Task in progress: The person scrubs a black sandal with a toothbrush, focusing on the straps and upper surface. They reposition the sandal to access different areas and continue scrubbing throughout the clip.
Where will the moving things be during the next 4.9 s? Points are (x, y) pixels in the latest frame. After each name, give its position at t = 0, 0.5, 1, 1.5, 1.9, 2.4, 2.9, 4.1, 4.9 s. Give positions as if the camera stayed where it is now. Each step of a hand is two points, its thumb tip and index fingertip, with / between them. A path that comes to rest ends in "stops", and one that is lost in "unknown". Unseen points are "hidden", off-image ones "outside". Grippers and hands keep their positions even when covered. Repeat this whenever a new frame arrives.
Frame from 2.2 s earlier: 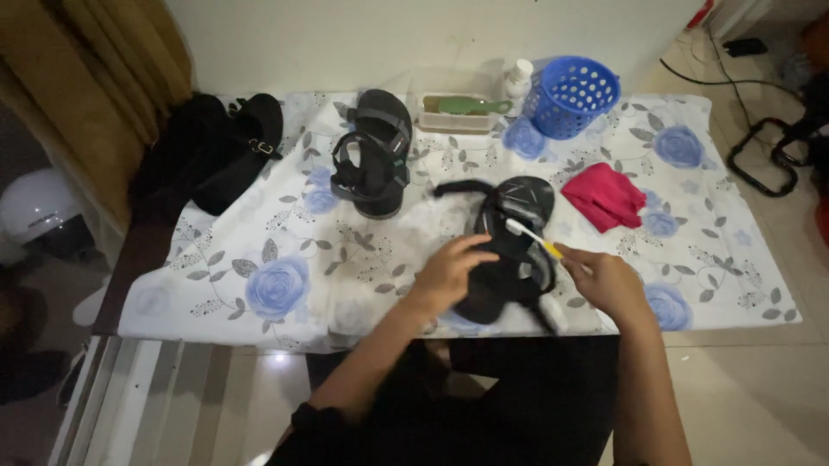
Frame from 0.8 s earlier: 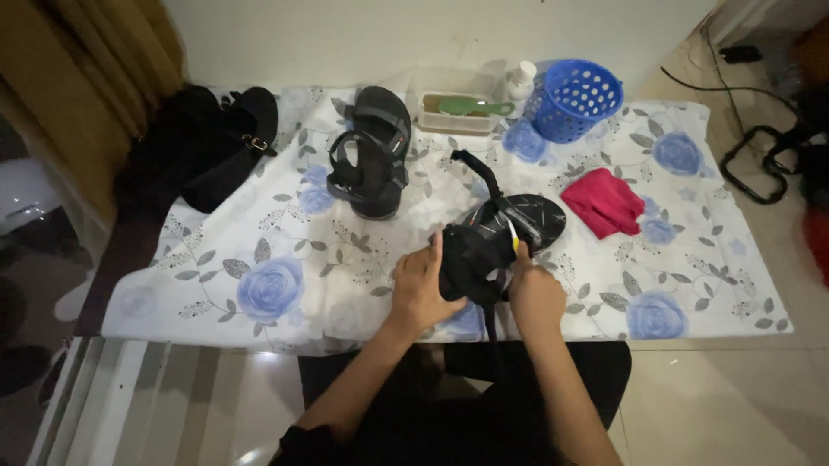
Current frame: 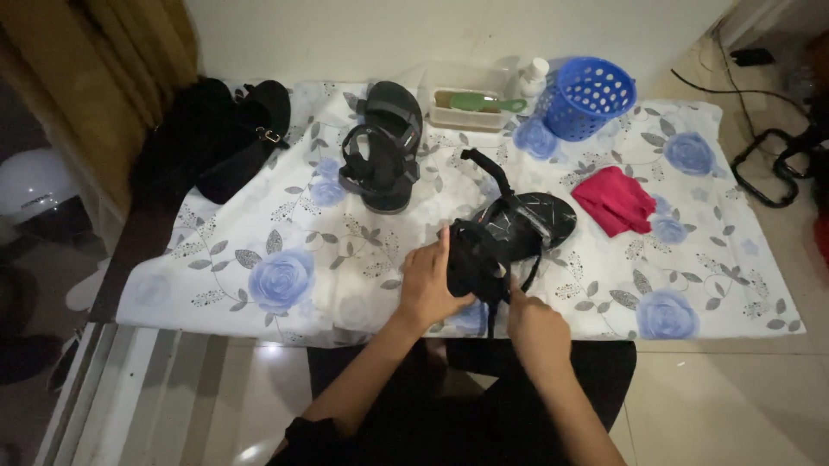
yellow and white toothbrush: (509, 280) (533, 255) (529, 252) (513, 236) (523, 242) (524, 269) (520, 245) (542, 253) (503, 289)
right hand: (520, 306)/(513, 282) (543, 296)/(539, 267) (554, 280)/(539, 263) (540, 258)/(516, 241) (541, 261)/(530, 253) (540, 307)/(527, 280) (523, 277)/(522, 251) (542, 279)/(546, 250) (507, 328)/(503, 287)

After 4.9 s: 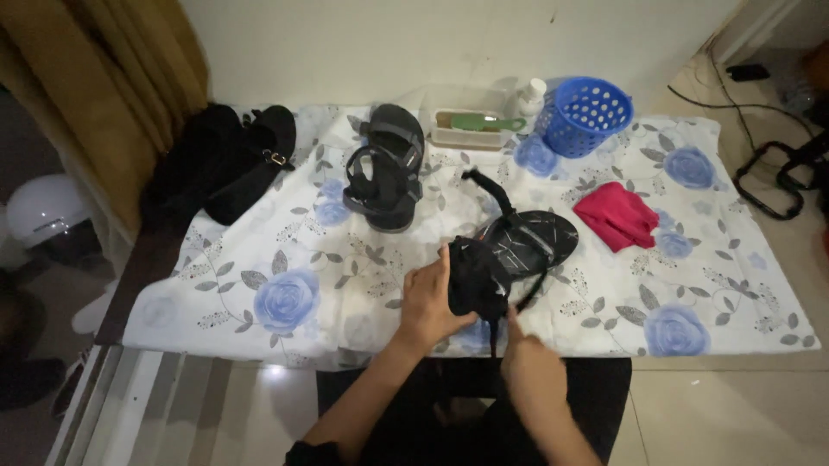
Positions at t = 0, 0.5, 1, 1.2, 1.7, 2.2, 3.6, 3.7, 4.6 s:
yellow and white toothbrush: (509, 308) (554, 287) (513, 315) (549, 288) (544, 284) (507, 298) (572, 261) (571, 251) (532, 244)
right hand: (514, 347)/(508, 306) (564, 336)/(559, 296) (525, 367)/(516, 323) (555, 334)/(555, 303) (554, 333)/(558, 320) (519, 327)/(509, 301) (577, 294)/(576, 268) (573, 289)/(571, 264) (538, 275)/(529, 246)

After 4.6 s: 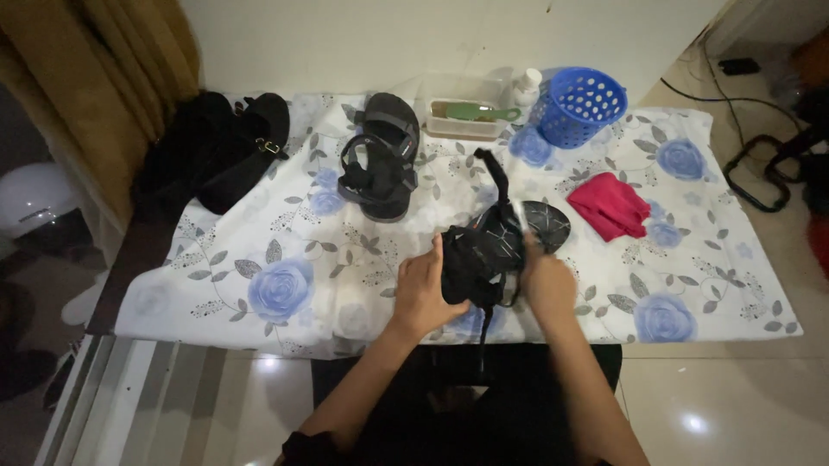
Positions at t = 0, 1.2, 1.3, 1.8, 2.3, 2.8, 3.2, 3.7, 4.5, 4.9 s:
yellow and white toothbrush: (526, 232) (570, 225) (551, 218) (550, 227) (534, 252) (570, 226) (565, 266) (552, 255) (543, 248) (534, 237)
right hand: (532, 263)/(523, 235) (608, 249)/(583, 232) (580, 241)/(560, 230) (574, 259)/(555, 239) (553, 289)/(537, 258) (582, 264)/(572, 230) (568, 306)/(566, 278) (554, 298)/(555, 264) (538, 289)/(543, 263) (538, 274)/(533, 241)

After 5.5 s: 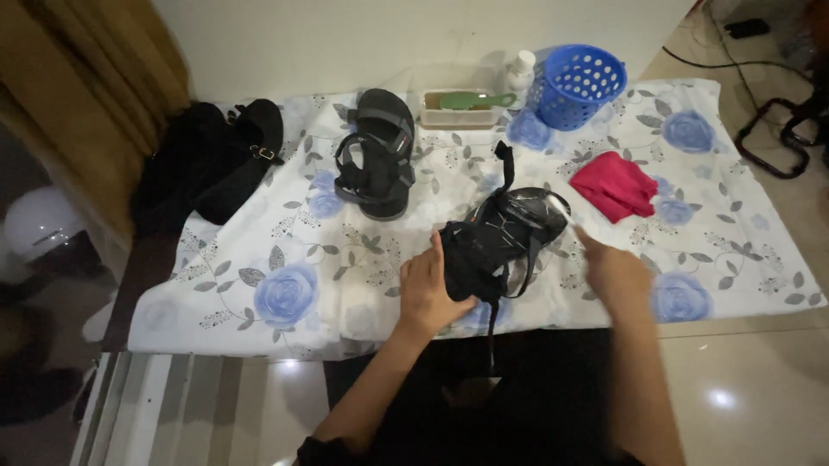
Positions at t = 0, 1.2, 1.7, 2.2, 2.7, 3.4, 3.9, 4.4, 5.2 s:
yellow and white toothbrush: (571, 223) (558, 205) (571, 228) (560, 242) (573, 231) (525, 240) (508, 243) (512, 266) (532, 255)
right hand: (592, 258)/(579, 229) (586, 227)/(563, 211) (589, 267)/(577, 232) (570, 292)/(566, 254) (576, 272)/(576, 237) (536, 273)/(525, 243) (525, 278)/(511, 249) (522, 286)/(512, 270) (555, 285)/(539, 262)

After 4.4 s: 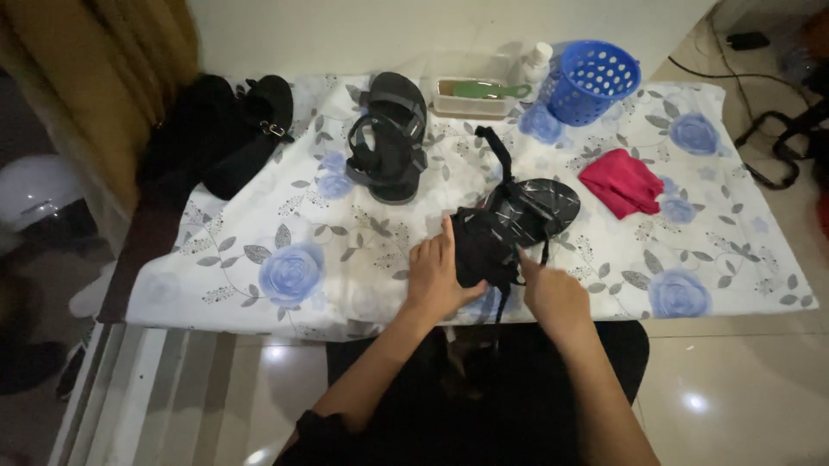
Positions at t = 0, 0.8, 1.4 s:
yellow and white toothbrush: (521, 254) (542, 243) (538, 247)
right hand: (530, 273)/(519, 258) (564, 273)/(548, 250) (553, 277)/(540, 258)

